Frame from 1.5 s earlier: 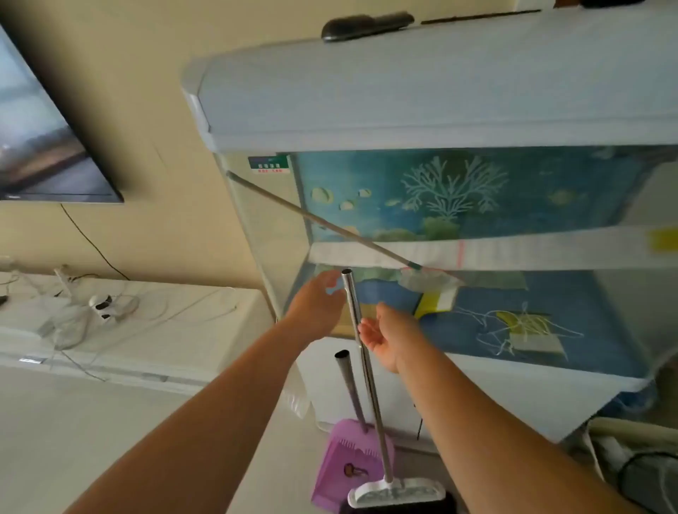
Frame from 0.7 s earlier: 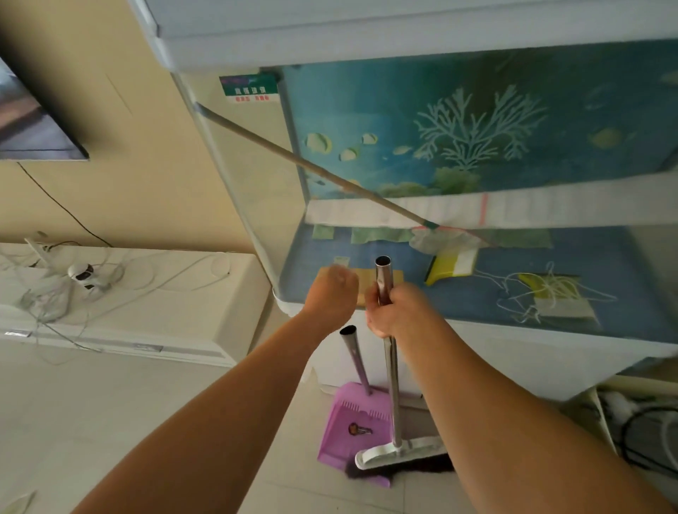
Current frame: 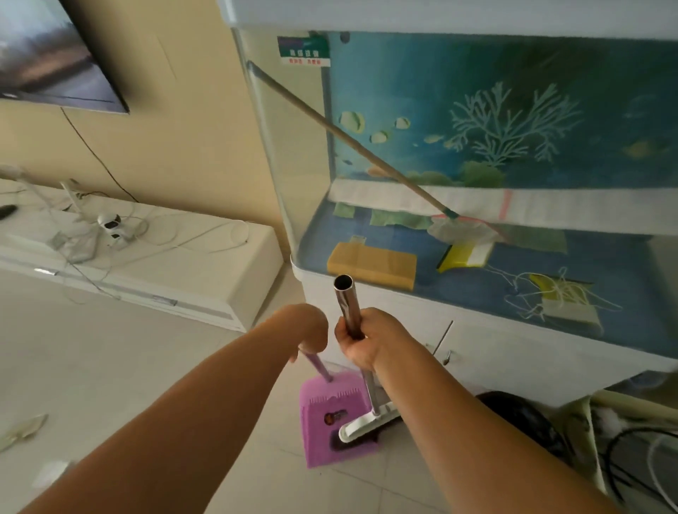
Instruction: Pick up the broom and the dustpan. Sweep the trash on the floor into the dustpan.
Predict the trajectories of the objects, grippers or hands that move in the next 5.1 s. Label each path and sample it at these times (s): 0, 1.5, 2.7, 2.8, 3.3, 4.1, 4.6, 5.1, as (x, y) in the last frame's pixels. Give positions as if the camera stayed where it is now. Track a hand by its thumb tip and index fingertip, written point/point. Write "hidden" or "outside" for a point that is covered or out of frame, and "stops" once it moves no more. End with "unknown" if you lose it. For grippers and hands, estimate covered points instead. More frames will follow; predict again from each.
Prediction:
broom with metal handle and white head: (371, 390) outside outside outside outside outside outside outside
pink long-handled dustpan: (334, 413) outside outside outside outside outside outside outside
left hand: (310, 342)/(302, 352) outside outside outside outside outside outside outside
right hand: (344, 324)/(342, 316) outside outside outside outside outside outside outside

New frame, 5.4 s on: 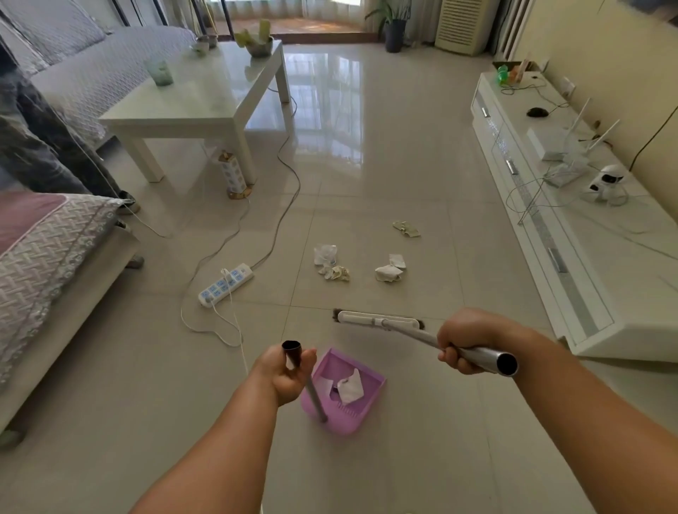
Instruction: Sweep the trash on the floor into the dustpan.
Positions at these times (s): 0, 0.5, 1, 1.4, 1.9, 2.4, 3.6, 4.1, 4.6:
broom with metal handle and white head: (413, 333) (423, 236) (427, 162) (445, 152) (464, 173) (475, 182) (390, 178) (406, 180) (423, 197)
pink long-handled dustpan: (342, 393) (377, 298) (388, 227) (409, 203) (440, 194) (437, 226) (376, 219) (381, 222) (397, 236)
small white paper scrap: (325, 387) (354, 315) (375, 261) (389, 226) (414, 218) hidden hidden hidden hidden
square white tissue: (350, 387) (383, 289) (390, 219) (412, 196) (442, 187) hidden hidden hidden hidden
crumpled white tissue: (389, 273) (389, 273) (389, 273) (389, 273) (400, 261) hidden (350, 304) hidden hidden
flat white paper scrap: (397, 261) (397, 261) (397, 261) (397, 261) (416, 242) hidden (389, 207) (398, 193) (404, 212)
crumpled translucent white wrapper: (325, 255) (325, 255) (325, 255) (325, 255) (325, 255) (325, 255) (353, 193) (371, 204) (388, 218)
crumpled yellowish scrap: (337, 273) (337, 273) (337, 273) (337, 273) (337, 273) (337, 273) (337, 273) (366, 248) (400, 208)
left hand: (298, 346)/(308, 350) (358, 270)/(359, 262) (369, 216)/(372, 206) (386, 191)/(390, 183) (414, 190)/(416, 180) (413, 204)/(417, 195) (341, 214)/(338, 205) (346, 213)/(344, 205) (365, 230)/(358, 224)
right hand: (450, 345)/(441, 348) (448, 249)/(444, 250) (443, 172)/(436, 174) (454, 157)/(446, 162) (481, 183)/(477, 188) (513, 169)/(511, 177) (412, 180)/(413, 185) (434, 170)/(433, 178) (444, 198)/(437, 203)

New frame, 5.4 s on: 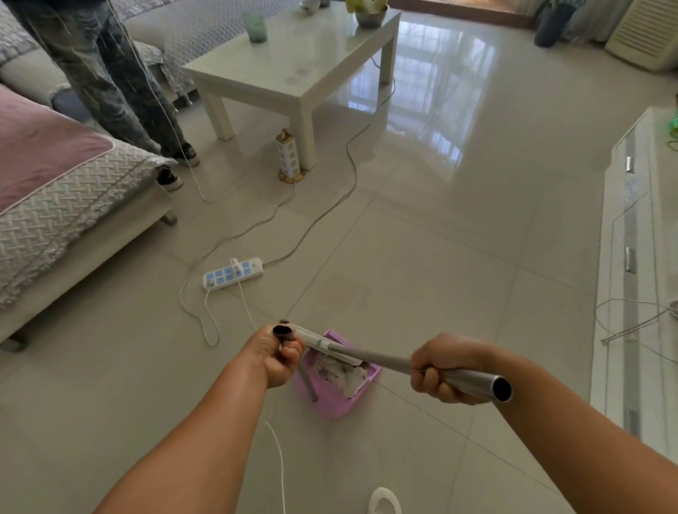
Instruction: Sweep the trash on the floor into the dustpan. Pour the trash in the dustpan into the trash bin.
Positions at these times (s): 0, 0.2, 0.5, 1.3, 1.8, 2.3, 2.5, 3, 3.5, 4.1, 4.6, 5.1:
broom with metal handle and white head: (371, 357) (363, 357) (333, 361) hidden hidden hidden hidden hidden hidden hidden hidden hidden
pink long-handled dustpan: (337, 379) (326, 387) (300, 375) outside hidden hidden hidden hidden hidden hidden hidden hidden
crumpled translucent white wrapper: hidden hidden hidden (434, 347) (419, 500) outside outside hidden hidden hidden hidden hidden
left hand: (297, 336)/(289, 335) (289, 350)/(277, 349) (265, 344)/(254, 347) outside unknown
right hand: (419, 369)/(410, 378) (419, 364)/(413, 377) (391, 384)/(379, 399) unknown

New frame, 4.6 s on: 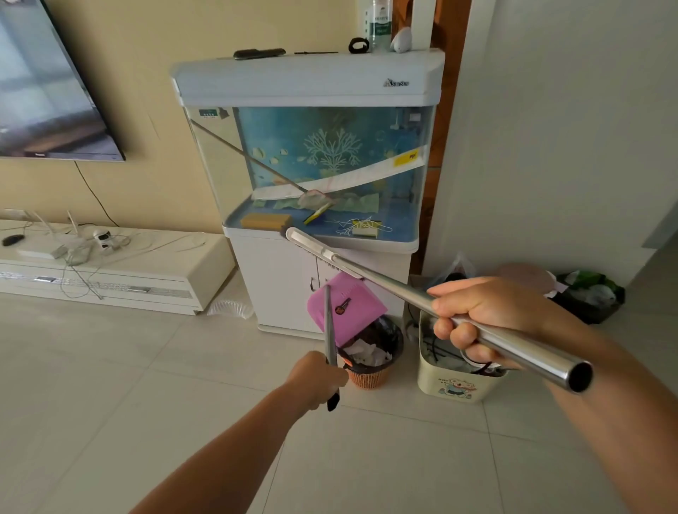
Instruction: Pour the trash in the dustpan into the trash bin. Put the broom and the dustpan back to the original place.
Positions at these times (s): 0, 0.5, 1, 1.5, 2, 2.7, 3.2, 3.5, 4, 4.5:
broom with metal handle and white head: (381, 281) (372, 287) (257, 267) (211, 242) (253, 235) (272, 241) (267, 237) (262, 233) (259, 245) (262, 244)
pink long-handled dustpan: (345, 307) (344, 328) (281, 344) (205, 350) (236, 280) (255, 259) (252, 261) stops
left hand: (338, 379)/(335, 380) (310, 352)/(317, 352) (244, 286)/(233, 288) (193, 279)/(204, 283) (238, 248)/(243, 260) (271, 229)/(268, 234) (272, 230)/(279, 228) (268, 224)/(268, 233) (264, 229)/(266, 234) (266, 233)/(271, 227)
right hand: (427, 309)/(418, 303) (425, 315)/(405, 315) (272, 259)/(267, 253) (204, 186)/(193, 179) (253, 196)/(245, 190) (276, 209)/(273, 209) (267, 207)/(271, 212) (262, 198)/(270, 205) (262, 205)/(268, 212) (259, 207)/(265, 210)

